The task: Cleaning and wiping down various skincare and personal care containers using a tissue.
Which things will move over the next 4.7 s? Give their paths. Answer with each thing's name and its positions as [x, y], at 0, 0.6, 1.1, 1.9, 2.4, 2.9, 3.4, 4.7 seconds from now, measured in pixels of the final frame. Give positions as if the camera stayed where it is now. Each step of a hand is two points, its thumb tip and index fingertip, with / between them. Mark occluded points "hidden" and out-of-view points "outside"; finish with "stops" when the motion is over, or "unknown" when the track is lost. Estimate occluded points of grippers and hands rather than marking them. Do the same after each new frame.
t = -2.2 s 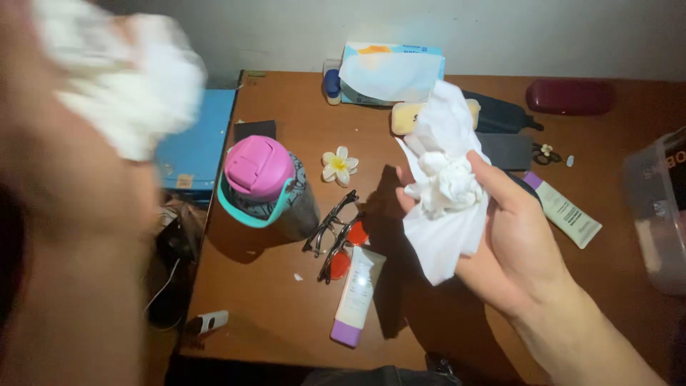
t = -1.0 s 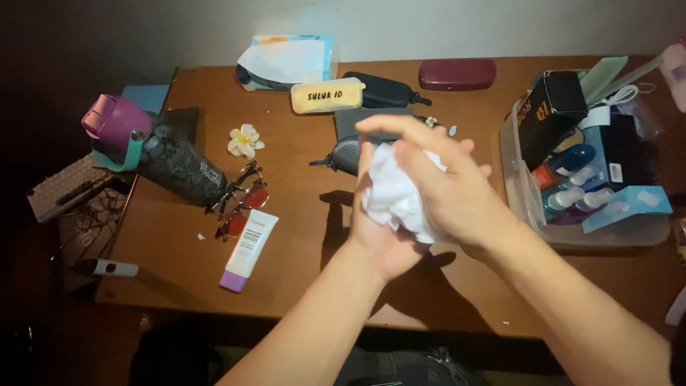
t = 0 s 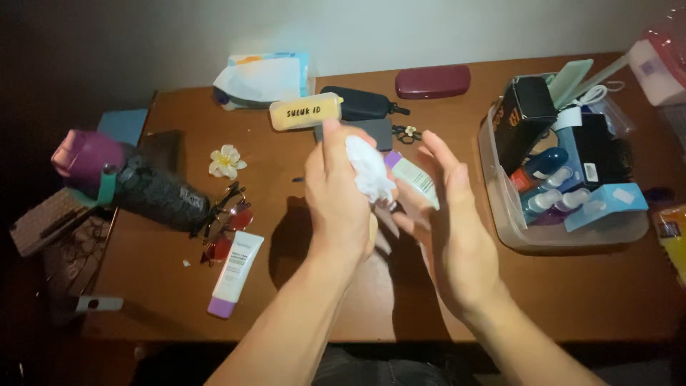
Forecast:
crumpled white tissue wad: [369, 172] [354, 143] [207, 157] [27, 198] [126, 243] [132, 253] stops
left hand: [326, 127]/[368, 142] [342, 116]/[339, 69] [234, 119]/[307, 116] [64, 206]/[78, 220] [157, 253]/[146, 219] [115, 232]/[108, 220] [142, 266]/[127, 280] [531, 291]/[515, 283]
right hand: [461, 169]/[422, 136] [373, 99]/[354, 137] [236, 139]/[255, 99] [366, 175]/[350, 163] [361, 190]/[330, 210] [398, 189]/[359, 205] [449, 226]/[435, 203] outside

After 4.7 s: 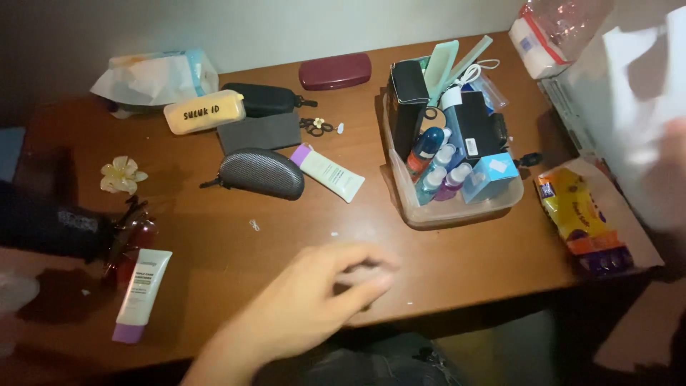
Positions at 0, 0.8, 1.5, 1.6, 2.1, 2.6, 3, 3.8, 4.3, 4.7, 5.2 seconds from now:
white tissue sheet: [646, 91] [391, 296] [372, 199] [373, 200] [186, 104] [331, 269] [354, 262] [392, 210] [167, 95] [300, 132] [193, 122]
black textured zip glasses case: [262, 173] [262, 173] [266, 179] [262, 178] [142, 163] [205, 196] [168, 212] stops
cream tube with purple cap: [329, 174] [329, 174] [329, 174] [329, 174] [329, 174] [329, 174] [329, 174] [319, 160] [155, 104] [232, 155] [156, 119]
left hand: [386, 284]/[387, 274] [377, 239]/[377, 239] [267, 206]/[265, 156] [277, 208]/[253, 165] [152, 141]/[229, 122] [264, 218]/[246, 177] [303, 212]/[293, 160] [333, 168]/[317, 128] [154, 127]/[231, 87] [167, 144]/[230, 138] [97, 132]/[190, 61]
right hand: [615, 158]/[640, 131] [387, 256]/[370, 251] [387, 207]/[380, 193] [383, 205]/[377, 193] [206, 178]/[204, 130] [343, 255]/[342, 270] [375, 248]/[361, 259] [400, 225]/[393, 219] [191, 187]/[175, 139] [340, 139]/[320, 137] [221, 209]/[205, 148]

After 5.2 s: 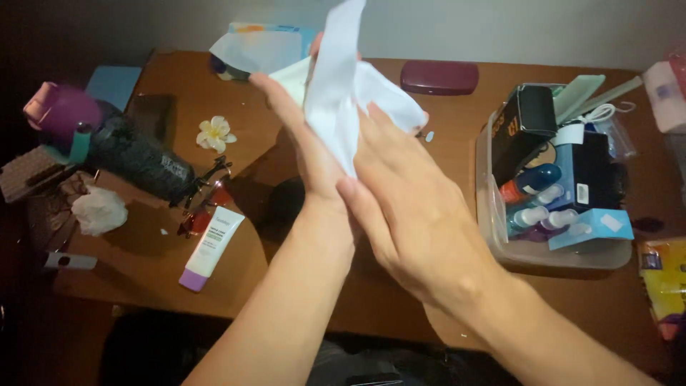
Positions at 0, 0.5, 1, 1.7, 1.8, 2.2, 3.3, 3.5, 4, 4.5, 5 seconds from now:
white tissue sheet: [348, 96] [426, 3] [375, 68] [386, 96] [265, 48] [318, 209] [680, 319] outside outside [597, 212] [619, 216]
cream tube with purple cap: [295, 86] [407, 108] [338, 64] [294, 152] [280, 149] [214, 135] [635, 267] [640, 245] [645, 188] [567, 187] [535, 167]
left hand: [254, 87]/[335, 36] [344, 36]/[412, 56] [274, 26]/[361, 24] [233, 92]/[306, 98] [217, 85]/[284, 71] [174, 59]/[210, 85] [613, 221]/[618, 207] [561, 182]/[561, 172] [496, 200]/[480, 193] [511, 199]/[498, 200] [513, 211]/[523, 152]
right hand: [349, 185]/[349, 124] [451, 72]/[404, 78] [359, 135]/[374, 79] [375, 122]/[354, 95] [276, 134]/[282, 90] [316, 219]/[308, 210] [649, 268]/[637, 235] outside/[672, 222] outside [567, 189]/[584, 163] [530, 166]/[534, 150]

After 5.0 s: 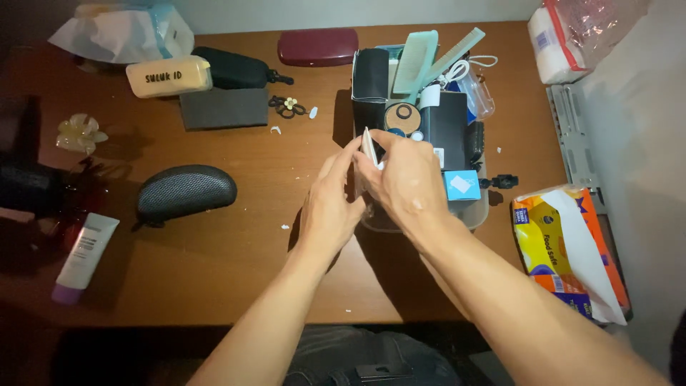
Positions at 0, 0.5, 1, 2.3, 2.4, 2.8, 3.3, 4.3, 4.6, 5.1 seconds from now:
white tissue sheet: [425, 200] [442, 203] [480, 263] [359, 364] [347, 361] [312, 345] [171, 257] [251, 248] [125, 76] [98, 209]
white tube with purple cap: [85, 257] [85, 257] [85, 257] [85, 257] [85, 257] [100, 268] [107, 268] [187, 178] [192, 143] [126, 150]
left hand: [362, 199]/[359, 137] [378, 178]/[362, 133] [378, 185]/[360, 134] [254, 274]/[240, 238] [230, 283]/[224, 253] [111, 285]/[74, 264] [102, 293]/[112, 247] [106, 151]/[186, 134] [101, 106]/[184, 98] outside/[125, 70]
right hand: [357, 153]/[368, 135] [419, 163]/[428, 143] [459, 205]/[457, 201] [295, 330]/[308, 336] [286, 330]/[300, 337] [263, 304]/[273, 312] [168, 235]/[170, 212] [248, 244]/[242, 214] [111, 112]/[140, 52] [96, 206]/[93, 154]

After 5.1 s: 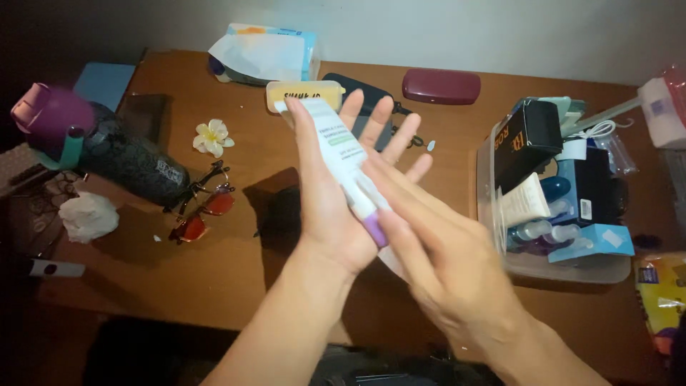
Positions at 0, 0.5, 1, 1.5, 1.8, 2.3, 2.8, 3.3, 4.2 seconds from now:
white tissue sheet: [381, 220] [396, 28] [391, 179] [246, 25] [308, 229] [430, 206] [347, 136] [446, 231] outside
white tube with purple cap: [341, 163] [366, 91] [334, 108] [294, 92] [269, 82] [373, 92] [330, 72] [389, 165] [652, 239]
left hand: [287, 109]/[361, 93] [331, 80]/[407, 58] [280, 74]/[328, 57] [217, 57]/[330, 43] [155, 38]/outside [300, 53]/[395, 70] [263, 43]/[370, 2] [323, 128]/[396, 101] [662, 248]/[653, 219]
right hand: [390, 218]/[375, 169] [408, 68]/[407, 6] [402, 202]/[403, 132] [282, 62]/outside [313, 180]/[306, 87] [392, 208]/[417, 121] [340, 144]/[362, 38] [422, 240]/[425, 199] outside/[665, 228]

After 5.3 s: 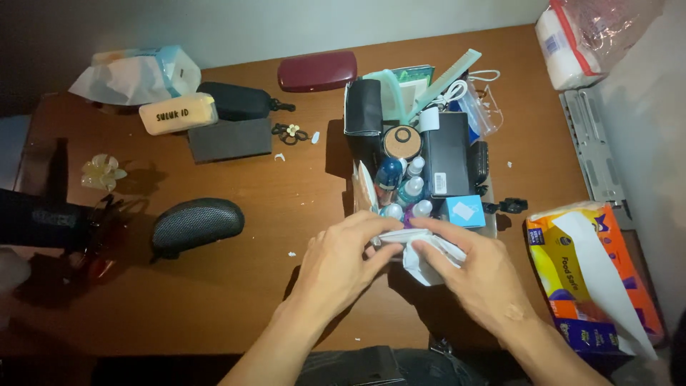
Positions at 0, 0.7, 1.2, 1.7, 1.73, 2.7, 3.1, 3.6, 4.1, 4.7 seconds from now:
white tissue sheet: [431, 259] [432, 267] [445, 282] [473, 269] [467, 272] [350, 360] [323, 292] [106, 224] [154, 253] outside
white tube with purple cap: [402, 237] [402, 242] [404, 256] [400, 262] stops
black hair clip with small flower: [289, 133] [289, 133] [289, 133] [289, 133] [289, 133] [318, 143] [250, 205] [199, 210] [120, 217] outside
left hand: [396, 253]/[399, 224] [389, 252]/[391, 233] [390, 278]/[395, 246] [372, 295]/[354, 244] [356, 277]/[345, 237] [312, 151]/[306, 145] [236, 171]/[262, 185] [86, 202]/[128, 171] [68, 186]/[87, 193] outside
right hand: [418, 244]/[418, 220] [415, 256]/[417, 229] [433, 272]/[437, 232] [484, 247]/[473, 247] [479, 250]/[469, 249] [357, 338]/[349, 342] [333, 271]/[322, 269] [120, 276]/[102, 235] [135, 231]/[141, 199] outside

